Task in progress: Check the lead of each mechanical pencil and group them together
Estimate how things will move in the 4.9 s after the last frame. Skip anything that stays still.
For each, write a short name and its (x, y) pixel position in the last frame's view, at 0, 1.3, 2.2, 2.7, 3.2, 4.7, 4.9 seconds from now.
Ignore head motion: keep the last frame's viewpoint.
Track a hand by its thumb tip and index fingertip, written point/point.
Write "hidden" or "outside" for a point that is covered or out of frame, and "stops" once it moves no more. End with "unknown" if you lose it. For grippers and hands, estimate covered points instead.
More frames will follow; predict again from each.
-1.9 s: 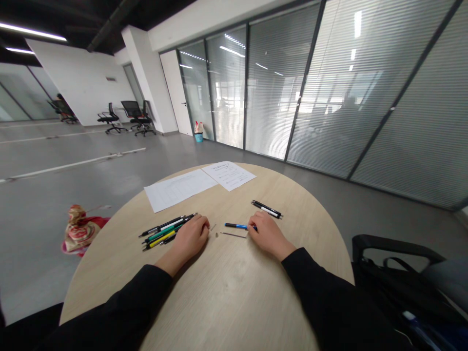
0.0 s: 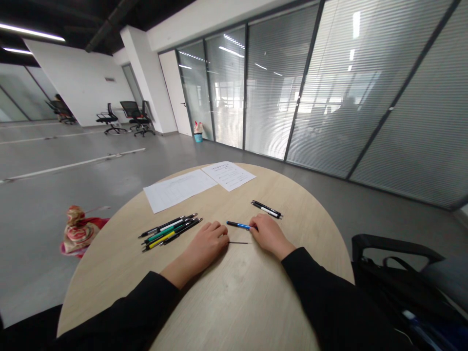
blue mechanical pencil with black grip: (242, 226) (246, 217) (245, 216) (244, 218) (238, 224) stops
thin dark refill tube: (235, 243) (216, 216) (215, 216) (216, 218) (218, 224) hidden hidden
left hand: (227, 240)/(226, 245) (208, 222)/(209, 225) (205, 221)/(207, 223) (201, 223)/(207, 222) (217, 228)/(219, 225) (217, 228)/(218, 233) (217, 228)/(217, 233)

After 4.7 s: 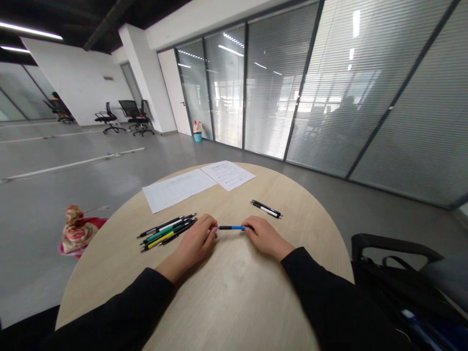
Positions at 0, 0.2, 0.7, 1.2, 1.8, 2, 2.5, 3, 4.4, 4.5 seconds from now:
left hand: (216, 229)/(216, 233) (216, 229)/(216, 233) (216, 229)/(216, 233) (215, 228)/(215, 232) (213, 229)/(217, 231) (210, 229)/(216, 233) (206, 229)/(208, 236) (210, 227)/(210, 231) (215, 230)/(217, 231) (215, 230)/(217, 232)

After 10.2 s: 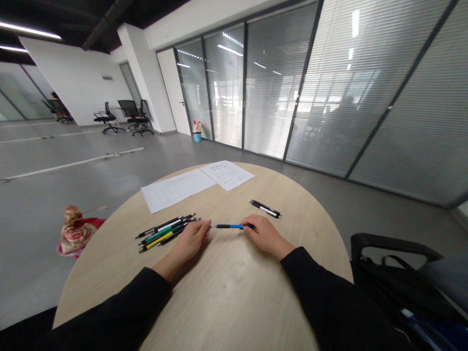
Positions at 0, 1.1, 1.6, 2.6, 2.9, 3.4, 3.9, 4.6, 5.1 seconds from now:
left hand: (212, 220)/(203, 238) (216, 221)/(206, 241) (214, 221)/(205, 240) (214, 221)/(202, 239) (214, 221)/(202, 240) (214, 221)/(206, 240) (216, 224)/(209, 240) (217, 227)/(212, 236) (219, 231)/(213, 231)

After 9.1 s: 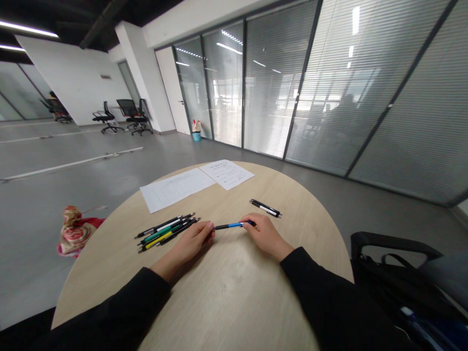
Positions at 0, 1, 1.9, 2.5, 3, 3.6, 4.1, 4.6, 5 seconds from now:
blue mechanical pencil with black grip: (233, 225) (233, 226) (233, 226) (233, 226) (233, 226) (233, 226) (231, 228) (229, 229) (222, 233)
small metal cone tip: (214, 228) (215, 229) (215, 229) (216, 229) (215, 229) (215, 228) (215, 225) (212, 222) (209, 217)
left hand: (216, 223)/(213, 239) (219, 226)/(213, 243) (217, 226)/(214, 241) (218, 229)/(214, 236) (218, 227)/(212, 241) (218, 228)/(214, 236) (217, 226)/(214, 232) stops
right hand: (244, 224)/(239, 226) (243, 224)/(239, 227) (243, 224)/(239, 227) (243, 225)/(239, 227) (244, 224)/(239, 226) (244, 226)/(239, 228) (241, 232)/(236, 231) (240, 234)/(233, 231) (230, 248)/(224, 250)

